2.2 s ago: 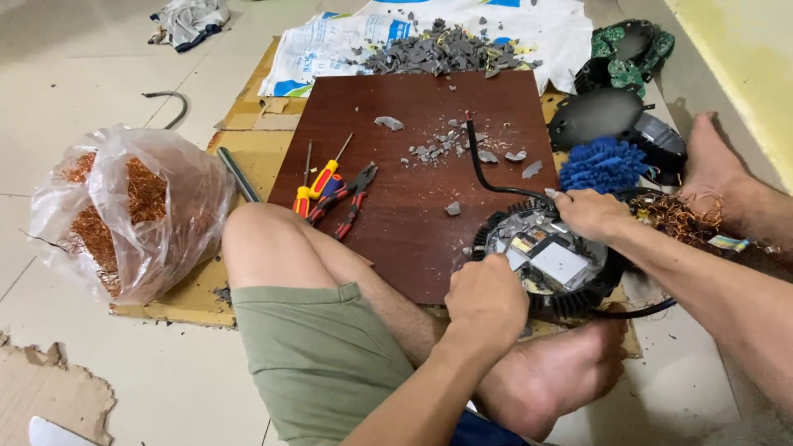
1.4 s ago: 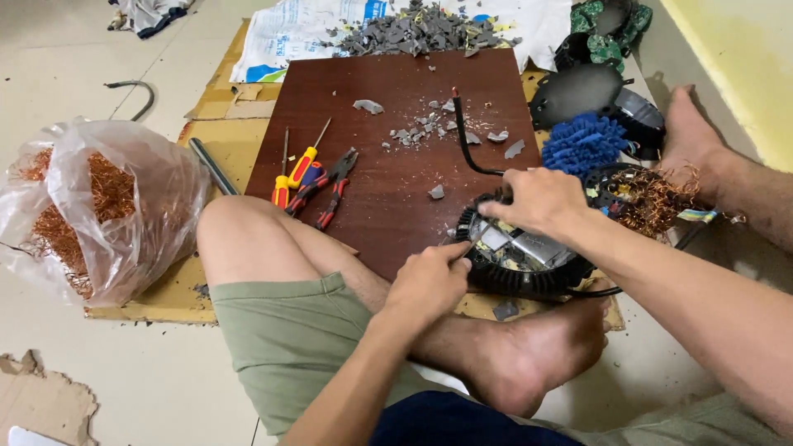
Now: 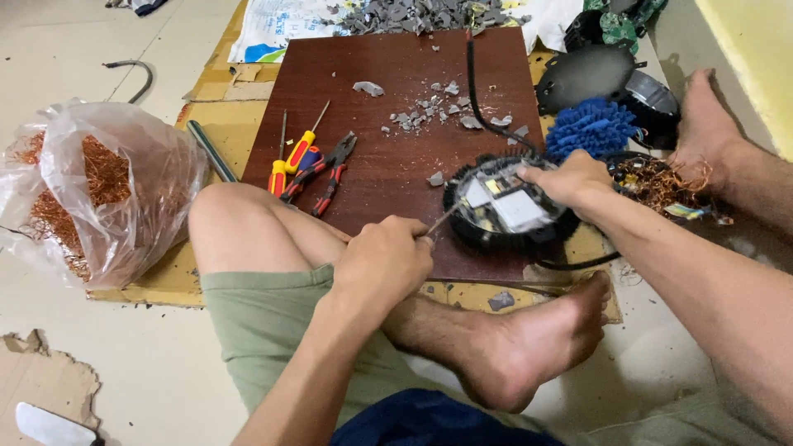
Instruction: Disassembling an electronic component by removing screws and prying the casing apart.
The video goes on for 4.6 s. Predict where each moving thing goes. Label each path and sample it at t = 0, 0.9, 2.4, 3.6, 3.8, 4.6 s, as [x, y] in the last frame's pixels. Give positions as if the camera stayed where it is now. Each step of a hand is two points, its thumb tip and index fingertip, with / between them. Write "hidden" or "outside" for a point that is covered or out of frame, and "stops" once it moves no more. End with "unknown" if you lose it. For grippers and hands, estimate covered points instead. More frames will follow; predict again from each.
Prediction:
round black finned electronic housing with cables: [508, 206] [508, 199] [490, 235] [477, 229] [489, 234] [488, 231]
long screwdriver with blue handle: [431, 228] [450, 245] [494, 282] [484, 265] [487, 268] [497, 262]
left hand: [418, 245]/[427, 237] [434, 258]/[446, 247] [484, 318]/[481, 319] [479, 290]/[478, 284] [473, 298]/[479, 288] [485, 293]/[494, 294]
right hand: [517, 173]/[564, 168] [541, 168]/[566, 167] [528, 192]/[521, 209] [529, 201]/[533, 210] [541, 204]/[549, 208] [534, 197]/[547, 203]

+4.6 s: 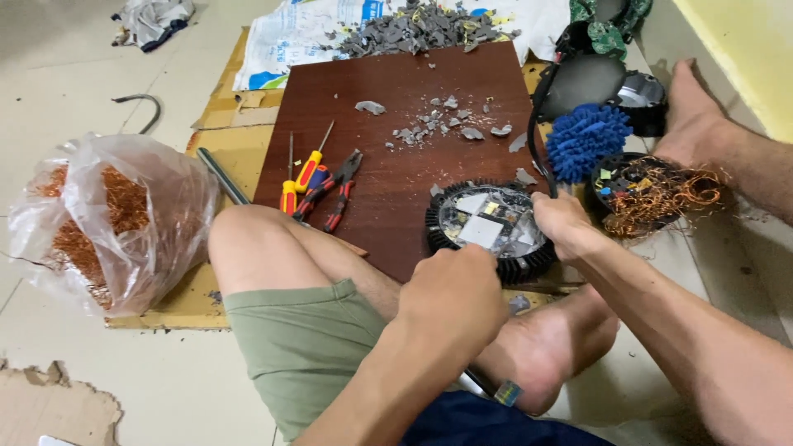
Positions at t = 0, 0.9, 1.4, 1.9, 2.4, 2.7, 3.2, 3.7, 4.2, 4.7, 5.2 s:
round black finned electronic housing with cables: [491, 228] [496, 221] [491, 210] [492, 214] [496, 215] [484, 212] stops
long screwdriver with blue handle: [493, 250] [506, 251] [506, 247] [506, 244] [507, 247] [491, 236] [492, 235] [493, 239] [489, 239] [486, 240] [480, 241]
gray potting fragment: hidden hidden hidden hidden hidden hidden hidden hidden [513, 195] [518, 188] [539, 112]
left hand: [482, 280]/[491, 282] [489, 300]/[494, 272] [535, 259]/[525, 265] [498, 280]/[494, 272] [495, 290]/[497, 265] [485, 262]/[488, 255] [485, 264]/[488, 245] [480, 270]/[485, 251] [477, 275]/[482, 251] [476, 273]/[481, 252] [466, 279]/[472, 259]
right hand: [534, 193]/[548, 199] [546, 190]/[554, 195] [550, 194]/[560, 187] [547, 190]/[556, 190] [546, 187]/[558, 188] [499, 214]/[534, 184] [508, 213]/[496, 196] [514, 210]/[509, 201] [518, 198]/[514, 195] [526, 183]/[523, 183] [551, 116]/[568, 100]

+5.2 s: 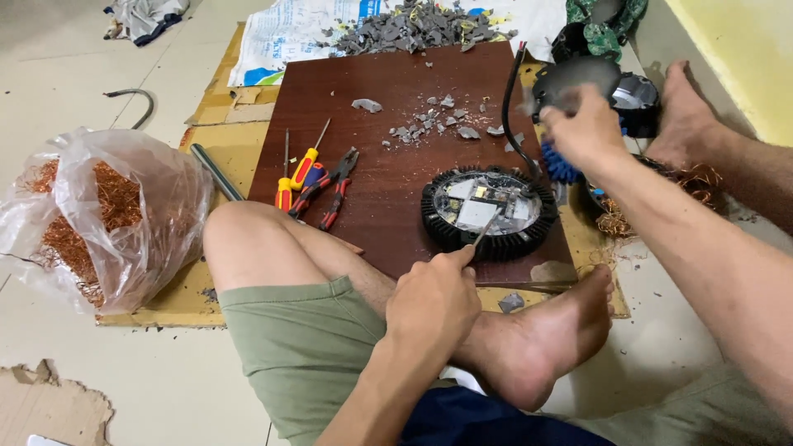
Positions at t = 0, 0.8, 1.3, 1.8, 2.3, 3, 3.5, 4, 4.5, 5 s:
round black finned electronic housing with cables: [488, 211] [484, 210] [484, 206] [500, 204] [495, 207] [490, 210] [513, 218] stops
long screwdriver with blue handle: [478, 239] [472, 252] [428, 242] [430, 254] [444, 257] [381, 191] [415, 238] [428, 227] [435, 224] [451, 211]
gray potting fragment: [538, 111] [514, 137] stops
left hand: [464, 277]/[471, 257] [457, 278]/[470, 258] [423, 264]/[427, 244] [425, 268]/[426, 256] [432, 272]/[436, 265] [364, 213]/[374, 211] [400, 252]/[406, 241] [409, 237]/[416, 230] [420, 233]/[424, 226] [430, 215]/[429, 220]
right hand: [549, 115]/[566, 99] [539, 167]/[543, 169] [528, 187]/[560, 188] [526, 179]/[537, 169] [523, 150]/[523, 154] [525, 203]/[551, 191] [527, 167]/[531, 164] [538, 155]/[543, 162] [543, 154]/[541, 160] [537, 161]/[538, 174]

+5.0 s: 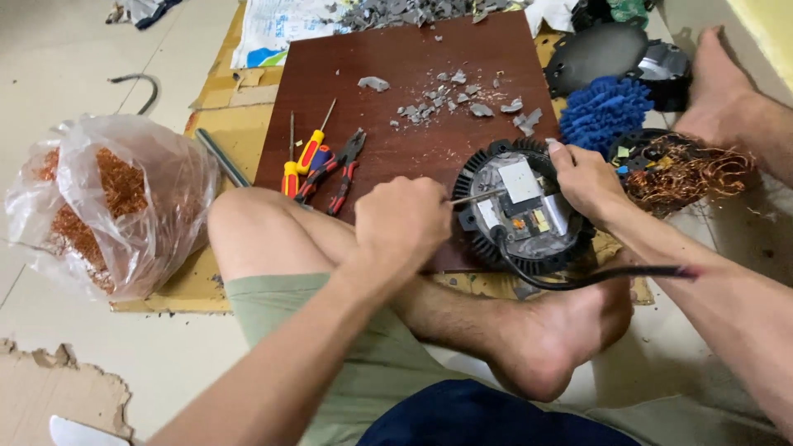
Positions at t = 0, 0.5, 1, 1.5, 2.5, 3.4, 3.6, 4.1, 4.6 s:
round black finned electronic housing with cables: [524, 207] [517, 221] [509, 211] [509, 224] [515, 206] [513, 215] [501, 206] [514, 219] [504, 226]
long screwdriver with blue handle: [458, 201] [443, 216] [454, 194] [444, 202] [478, 191] [454, 193] [449, 185] [467, 233] [453, 250]
left hand: [436, 206]/[436, 210] [422, 215]/[411, 241] [446, 200]/[414, 213] [424, 193]/[399, 224] [447, 201]/[450, 205] [429, 191]/[409, 206] [438, 187]/[406, 194] [457, 246]/[448, 261] [443, 255]/[450, 280]
right hand: [551, 145]/[551, 158] [525, 136]/[543, 161] [538, 142]/[552, 163] [514, 144]/[538, 162] [531, 143]/[558, 166] [513, 135]/[545, 145] [516, 135]/[547, 148] [533, 140]/[549, 153] [526, 143]/[537, 171]

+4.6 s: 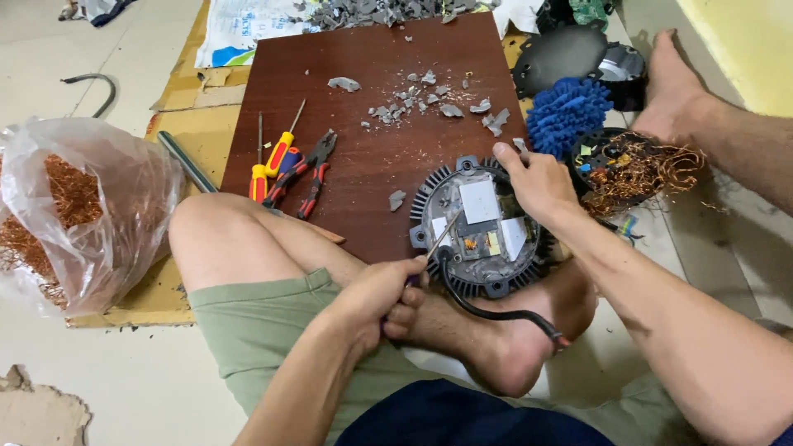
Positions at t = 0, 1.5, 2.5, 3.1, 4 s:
round black finned electronic housing with cables: [481, 228] [496, 202] [492, 199] [501, 186] [504, 183]
long screwdriver with blue handle: [430, 253] [431, 234] hidden [456, 236] [475, 243]
left hand: [420, 258]/[427, 282] [414, 258]/[426, 244] [443, 258]/[442, 252] [458, 304]/[445, 246] [504, 286]/[494, 272]
right hand: [499, 147]/[511, 173] [527, 150]/[547, 170] [522, 149]/[542, 175] [539, 143]/[570, 151] [551, 140]/[576, 160]

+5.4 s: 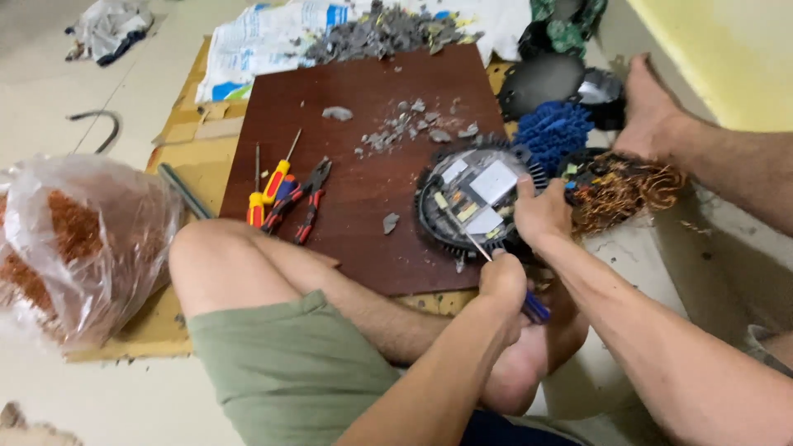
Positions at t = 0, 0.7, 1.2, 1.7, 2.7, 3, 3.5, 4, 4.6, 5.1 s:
round black finned electronic housing with cables: [481, 198] [473, 202] [447, 214] [437, 218] stops
long screwdriver with blue handle: [493, 263] [461, 253] [506, 224] [489, 263] [406, 187] [409, 183] [404, 178] [424, 179] [397, 184] [421, 175]
small pale yellow component: [468, 213] [468, 213] [468, 213] [474, 182] [435, 212] [430, 221] [428, 225] [426, 233] [428, 224] [423, 230]
left hand: [499, 250]/[519, 271] [502, 289]/[460, 270] [578, 271]/[509, 240] [501, 316]/[483, 276] [445, 227]/[434, 214] [439, 231]/[432, 214] [434, 228]/[429, 219] [432, 231]/[433, 226] [410, 213]/[424, 225] [431, 230]/[429, 218]
right hand: [525, 176]/[549, 185] [512, 160]/[545, 167] [491, 184]/[515, 191] [484, 163]/[485, 187] [462, 187]/[457, 194] [452, 201]/[453, 206] [450, 201]/[450, 210] [449, 205]/[449, 213] [453, 201]/[452, 207] [448, 204]/[451, 207]

